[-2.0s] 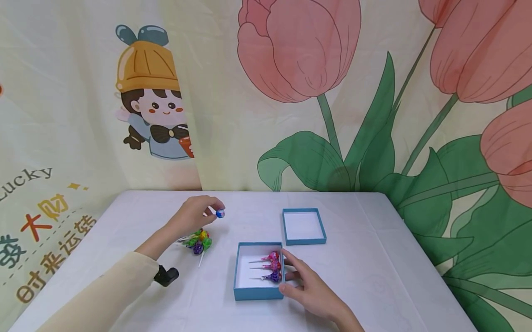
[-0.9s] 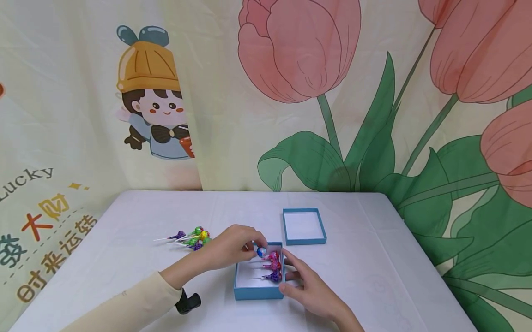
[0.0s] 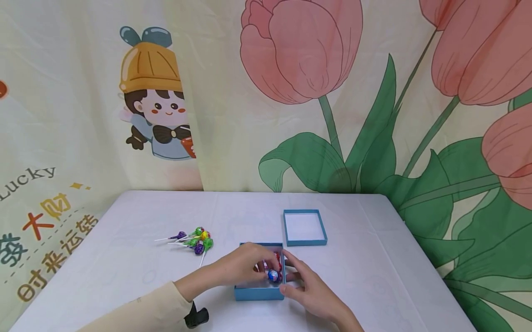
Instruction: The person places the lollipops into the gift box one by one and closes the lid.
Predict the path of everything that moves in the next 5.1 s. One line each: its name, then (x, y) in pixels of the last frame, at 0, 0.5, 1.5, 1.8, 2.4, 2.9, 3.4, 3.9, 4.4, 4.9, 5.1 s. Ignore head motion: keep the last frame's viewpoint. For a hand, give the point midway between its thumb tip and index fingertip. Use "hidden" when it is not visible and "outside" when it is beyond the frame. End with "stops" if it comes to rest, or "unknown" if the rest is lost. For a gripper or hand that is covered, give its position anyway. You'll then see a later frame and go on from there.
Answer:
blue and white lollipop: (273, 275) (275, 281) (275, 284) stops
left hand: (260, 271) (262, 277) (263, 282) (263, 281) (263, 281) (254, 265) (235, 242) (216, 227) (193, 219) (180, 222) (177, 223)

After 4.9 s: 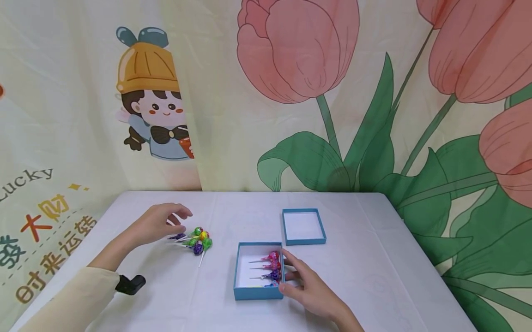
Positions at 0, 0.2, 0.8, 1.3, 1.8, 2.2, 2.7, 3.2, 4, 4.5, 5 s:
purple lollipop: (180, 236) (180, 236) (180, 236) (181, 235) (181, 235) (181, 235) (180, 236) (181, 235) (202, 221) (222, 222) (236, 225)
left hand: (179, 222) (176, 224) (171, 229) (170, 233) (169, 235) (170, 235) (170, 235) (170, 234) (191, 222) (210, 223) (223, 227)

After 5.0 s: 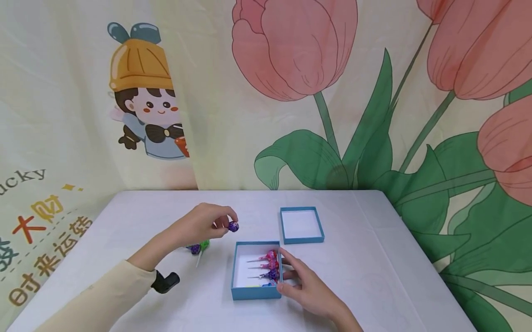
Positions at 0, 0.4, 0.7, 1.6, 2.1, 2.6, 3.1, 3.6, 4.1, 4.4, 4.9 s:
purple lollipop: (233, 226) (252, 234) (259, 242) (262, 256) (262, 258) stops
left hand: (220, 227) (239, 233) (246, 240) (250, 253) (251, 255) (251, 254) (250, 255) (251, 252) (234, 236) (211, 222) (187, 222)

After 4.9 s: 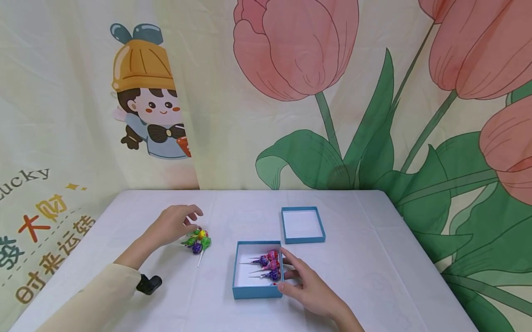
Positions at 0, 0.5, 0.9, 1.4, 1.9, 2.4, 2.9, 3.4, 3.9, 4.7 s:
green and red lollipop: (197, 231) (197, 231) (196, 231) (200, 222) (218, 217) (243, 227) (260, 243) (266, 255) (267, 262) (266, 267)
left hand: (189, 221) (183, 228) (185, 228) (190, 222) (206, 219) (229, 228) (247, 241) (254, 250) (254, 258) (255, 263)

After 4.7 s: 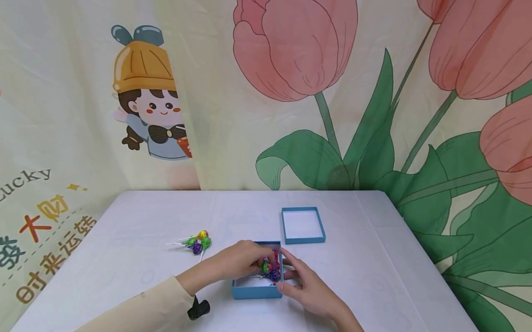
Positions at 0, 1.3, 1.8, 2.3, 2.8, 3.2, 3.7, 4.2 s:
left hand: (255, 263) (251, 266) (250, 258) (235, 239) (206, 222) (194, 224) (193, 229) (192, 233)

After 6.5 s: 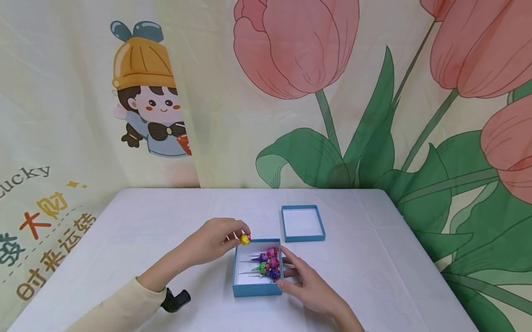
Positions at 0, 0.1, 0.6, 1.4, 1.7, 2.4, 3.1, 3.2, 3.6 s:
yellow lollipop: (245, 239) (247, 242) (258, 254) (264, 270) (266, 274) (264, 279) stops
left hand: (233, 238) (235, 239) (245, 251) (253, 267) (253, 272) (251, 276) (248, 265) (246, 259) (225, 236)

